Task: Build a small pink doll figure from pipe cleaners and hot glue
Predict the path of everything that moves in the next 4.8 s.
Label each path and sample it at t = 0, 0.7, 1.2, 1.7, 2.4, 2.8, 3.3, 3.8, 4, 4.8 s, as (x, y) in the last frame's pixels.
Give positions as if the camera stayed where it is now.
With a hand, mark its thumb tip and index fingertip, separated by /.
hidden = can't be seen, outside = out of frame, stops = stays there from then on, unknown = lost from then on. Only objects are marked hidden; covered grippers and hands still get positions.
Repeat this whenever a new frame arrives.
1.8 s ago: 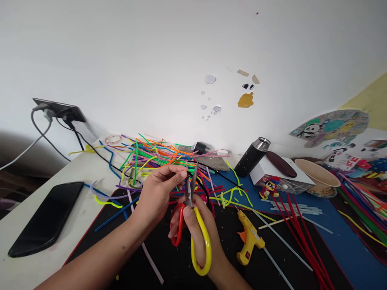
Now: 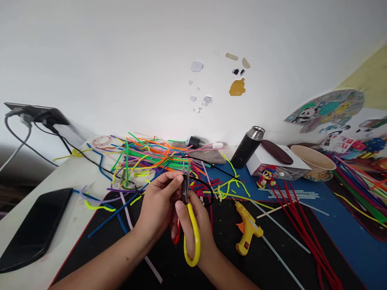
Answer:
red and yellow handled scissors: (186, 201) (186, 203) (184, 207) (142, 255) (143, 259) stops
small black pipe cleaner piece: hidden hidden (163, 161) (166, 171) (186, 181) (193, 186) (195, 187) (194, 184) (194, 184) (195, 188)
left hand: (185, 176)/(181, 179) (187, 178)/(182, 182) (165, 162)/(161, 162) (168, 170)/(166, 170) (187, 181)/(185, 181) (196, 187)/(194, 187) (196, 186)/(195, 184) (194, 186)/(193, 182) (195, 185)/(192, 183) (198, 188)/(193, 187)
right hand: (176, 201)/(176, 210) (175, 198)/(174, 205) (173, 202)/(173, 212) (144, 278)/(147, 259) (190, 182)/(188, 188) (194, 186)/(194, 189) (195, 187)/(195, 191) stops

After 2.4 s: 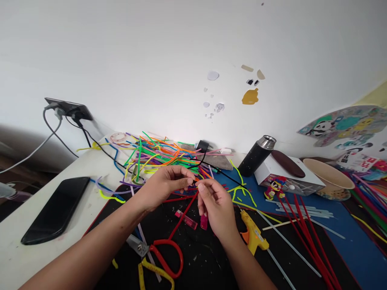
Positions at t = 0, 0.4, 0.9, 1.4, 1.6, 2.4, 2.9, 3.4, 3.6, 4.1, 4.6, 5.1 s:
small black pipe cleaner piece: (195, 181) (201, 187) (202, 188) (202, 186) (202, 185) (202, 189) (203, 188) (204, 187) (204, 187) (205, 187) (205, 187) (197, 177)
left hand: (197, 181)/(195, 181) (205, 188)/(202, 188) (204, 188)/(203, 186) (202, 187)/(201, 183) (203, 186)/(200, 184) (206, 190)/(200, 188) (207, 189)/(203, 186) (207, 189)/(202, 188) (207, 188)/(202, 189) (207, 188)/(204, 189) (209, 189)/(203, 189) (202, 178)/(196, 179)
right hand: (199, 182)/(196, 188) (202, 187)/(201, 191) (203, 189)/(202, 193) (206, 186)/(205, 191) (204, 187)/(203, 193) (205, 188)/(204, 193) (205, 187)/(204, 192) (207, 185)/(206, 191) (206, 185)/(206, 191) (206, 186)/(206, 192) (206, 186)/(206, 192) (211, 182)/(211, 187)

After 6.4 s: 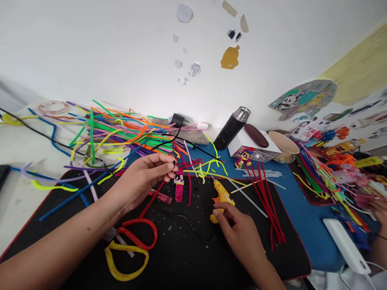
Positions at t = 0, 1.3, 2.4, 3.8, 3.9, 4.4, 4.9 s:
yellow hot glue gun: (222, 199) (207, 173) (205, 162) (199, 170) stops
small black pipe cleaner piece: (174, 164) (190, 186) (182, 181) (165, 151) stops
left hand: (177, 166)/(175, 163) (194, 188)/(191, 184) (186, 180)/(183, 178) (168, 152)/(163, 149) stops
right hand: (215, 210)/(213, 208) (200, 196)/(192, 195) (192, 178)/(185, 170) (190, 173)/(187, 192) (190, 173)/(188, 194) stops

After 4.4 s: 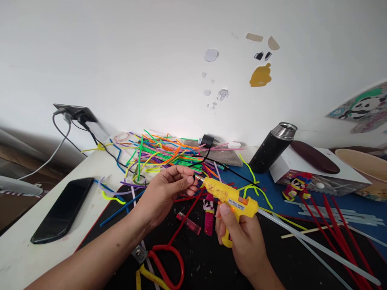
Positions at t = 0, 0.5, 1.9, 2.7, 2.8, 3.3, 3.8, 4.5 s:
yellow hot glue gun: (233, 203) (233, 203) (233, 203) (232, 203) (232, 202) (264, 197) (287, 247) (266, 237)
small black pipe cleaner piece: (195, 176) (194, 176) (194, 177) (194, 177) (194, 177) (188, 170) (182, 168) (190, 175)
left hand: (196, 179)/(192, 174) (197, 178)/(192, 174) (197, 178)/(192, 174) (197, 178)/(191, 174) (198, 180)/(192, 174) (190, 175)/(187, 168) (185, 174)/(182, 168) (192, 179)/(188, 177)
right hand: (222, 202)/(222, 231) (221, 202)/(220, 230) (220, 204)/(224, 235) (220, 204)/(221, 229) (220, 201)/(220, 227) (254, 189)/(237, 195) (290, 233)/(263, 236) (267, 241)/(276, 272)

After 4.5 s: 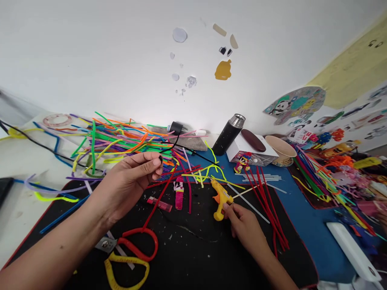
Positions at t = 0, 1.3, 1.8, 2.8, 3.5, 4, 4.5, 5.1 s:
small black pipe cleaner piece: (161, 159) (172, 168) (174, 170) (177, 173) stops
left hand: (164, 161)/(159, 160) (175, 169)/(172, 168) (177, 170)/(174, 169) (181, 174)/(176, 173) stops
right hand: (222, 202)/(227, 221) (189, 190)/(189, 195) (180, 170)/(181, 175) (180, 172)/(180, 177) (179, 173)/(179, 178) (181, 171)/(177, 177) (181, 173)/(179, 177) (185, 171)/(181, 174)

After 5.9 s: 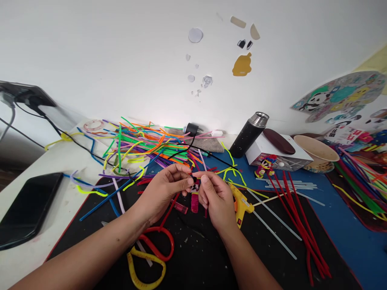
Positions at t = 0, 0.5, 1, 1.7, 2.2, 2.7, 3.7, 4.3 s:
small black pipe cleaner piece: (194, 179) (194, 177) (194, 179) (195, 182) (196, 179) (193, 180) (190, 186) (193, 182)
left hand: (198, 181)/(192, 173) (198, 180)/(190, 170) (197, 180)/(189, 171) (197, 177)/(190, 172) (199, 179)/(193, 175) (196, 175)/(188, 180) (192, 187)/(191, 187) (196, 184)/(191, 180)
right hand: (203, 174)/(194, 177) (205, 174)/(196, 175) (198, 177)/(196, 183) (198, 178)/(196, 183) (199, 179)/(199, 183) (197, 181)/(197, 186) (191, 188)/(190, 192) (195, 185)/(193, 186)

